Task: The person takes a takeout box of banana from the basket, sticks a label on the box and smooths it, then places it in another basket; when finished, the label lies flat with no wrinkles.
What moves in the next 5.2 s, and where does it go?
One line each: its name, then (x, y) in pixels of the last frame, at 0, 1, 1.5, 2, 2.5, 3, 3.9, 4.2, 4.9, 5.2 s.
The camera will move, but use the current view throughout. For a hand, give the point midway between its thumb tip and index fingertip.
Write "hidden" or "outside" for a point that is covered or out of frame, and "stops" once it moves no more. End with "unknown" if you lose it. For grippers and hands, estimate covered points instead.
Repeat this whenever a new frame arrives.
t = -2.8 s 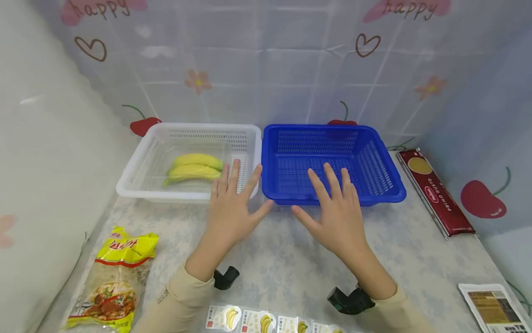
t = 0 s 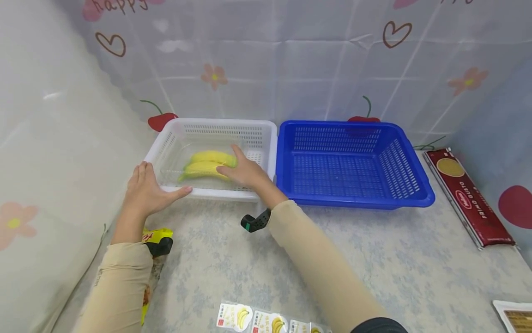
clear plastic takeout box of bananas: (206, 162) (209, 147) (222, 145) (258, 170) (276, 199) (283, 223) (293, 258) (304, 256) (335, 250) (340, 249)
left hand: (172, 174) (172, 176) (172, 177) (174, 175) (173, 173) (184, 171) (253, 258) (267, 255) (299, 247) (304, 244)
right hand: (228, 154) (234, 138) (261, 136) (304, 165) (325, 197) (332, 222) (339, 255) (349, 254) (380, 249) (387, 246)

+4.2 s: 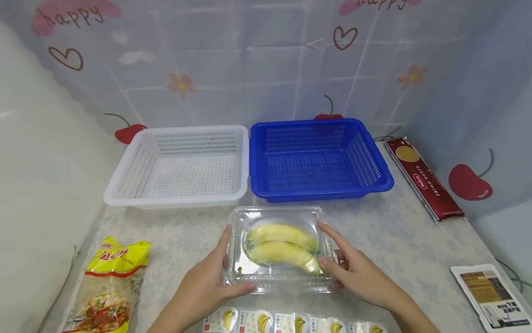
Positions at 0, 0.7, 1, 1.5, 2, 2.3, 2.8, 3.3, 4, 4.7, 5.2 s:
clear plastic takeout box of bananas: (280, 250) (309, 241) (314, 239) stops
left hand: (245, 253) (276, 242) (281, 239) (264, 239) (218, 265) (216, 297) (220, 307) (218, 308) (218, 314) (221, 311) (217, 310)
right hand: (322, 242) (350, 234) (356, 231) (364, 222) (317, 238) (271, 266) (228, 294) (229, 305) (230, 313) stops

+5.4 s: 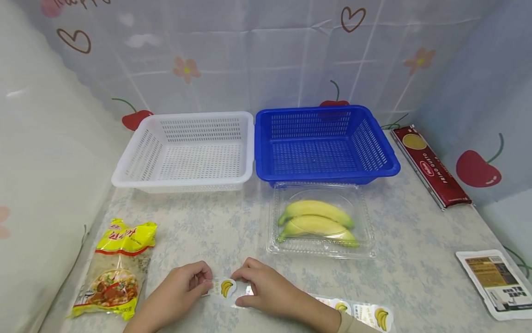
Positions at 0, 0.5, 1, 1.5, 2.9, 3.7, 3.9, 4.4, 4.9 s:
white banana sticker label: (220, 288) (222, 277) (236, 265) (288, 222) (318, 209) stops
left hand: (216, 285) (217, 277) (230, 262) (282, 221) (311, 205) (313, 207) (313, 209) (311, 210) (309, 211)
right hand: (235, 292) (230, 277) (243, 267) (294, 223) (325, 207) (324, 209) (324, 211) (330, 214) (329, 214)

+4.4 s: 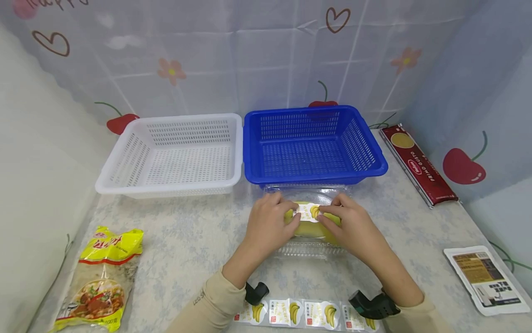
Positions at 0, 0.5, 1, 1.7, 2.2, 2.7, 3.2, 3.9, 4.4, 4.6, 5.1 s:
clear plastic takeout box of bananas: (309, 224) (309, 224) (309, 224) (313, 221) (313, 221) (311, 234) (312, 216) (310, 132) (312, 141) (310, 144) (310, 148)
white banana sticker label: (308, 213) (308, 213) (309, 211) (309, 211) (309, 212) (308, 223) (302, 201) (304, 120) (310, 131) (310, 135) (307, 139)
left hand: (300, 212) (299, 213) (288, 215) (280, 214) (281, 215) (276, 227) (258, 210) (274, 127) (288, 130) (290, 132) (285, 140)
right hand: (319, 216) (319, 216) (363, 169) (372, 157) stops

